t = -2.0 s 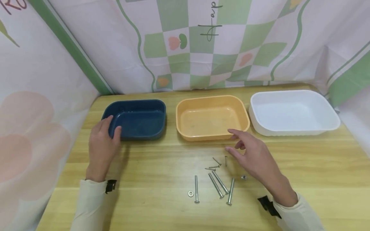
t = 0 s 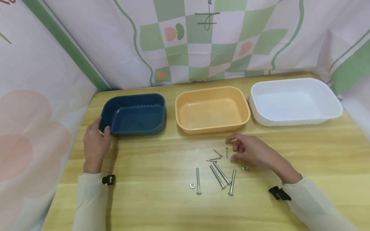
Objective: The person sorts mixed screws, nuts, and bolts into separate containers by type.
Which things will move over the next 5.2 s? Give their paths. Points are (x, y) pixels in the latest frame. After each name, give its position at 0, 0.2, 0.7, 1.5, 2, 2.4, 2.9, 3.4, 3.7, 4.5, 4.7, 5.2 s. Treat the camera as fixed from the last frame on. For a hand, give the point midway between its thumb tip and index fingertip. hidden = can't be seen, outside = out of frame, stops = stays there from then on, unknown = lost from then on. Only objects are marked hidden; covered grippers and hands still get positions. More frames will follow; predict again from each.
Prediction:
small thin screw: (227, 153) (227, 153) (227, 153) (226, 155) (225, 156) (220, 154) (212, 154) (199, 152) (193, 149) (180, 138) (177, 136) (172, 128)
right hand: (237, 150) (235, 150) (234, 151) (234, 153) (234, 154) (229, 153) (223, 153) (211, 149) (204, 148) (192, 136) (190, 134) (185, 128)

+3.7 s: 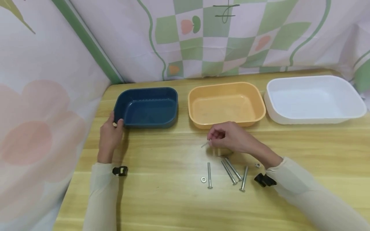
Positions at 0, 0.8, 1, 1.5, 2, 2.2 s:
small thin screw: (205, 144) (193, 132) (190, 130) (186, 122) (176, 120) (174, 120)
right hand: (217, 143) (205, 131) (203, 129) (198, 122) (189, 120) (187, 119)

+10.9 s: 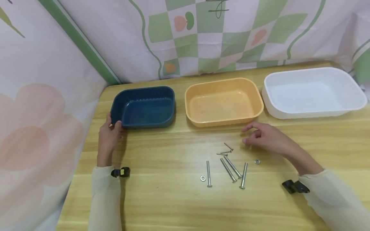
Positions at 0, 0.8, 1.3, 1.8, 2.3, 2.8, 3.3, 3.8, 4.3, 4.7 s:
small thin screw: (228, 146) (228, 146) (228, 146) (227, 146) (228, 146) (230, 146) (230, 145) (227, 140) (224, 141) (218, 139)
right hand: (250, 136) (242, 146) (239, 149) (239, 151) (240, 151) (242, 151) (243, 148) (240, 140) (235, 138) (230, 137)

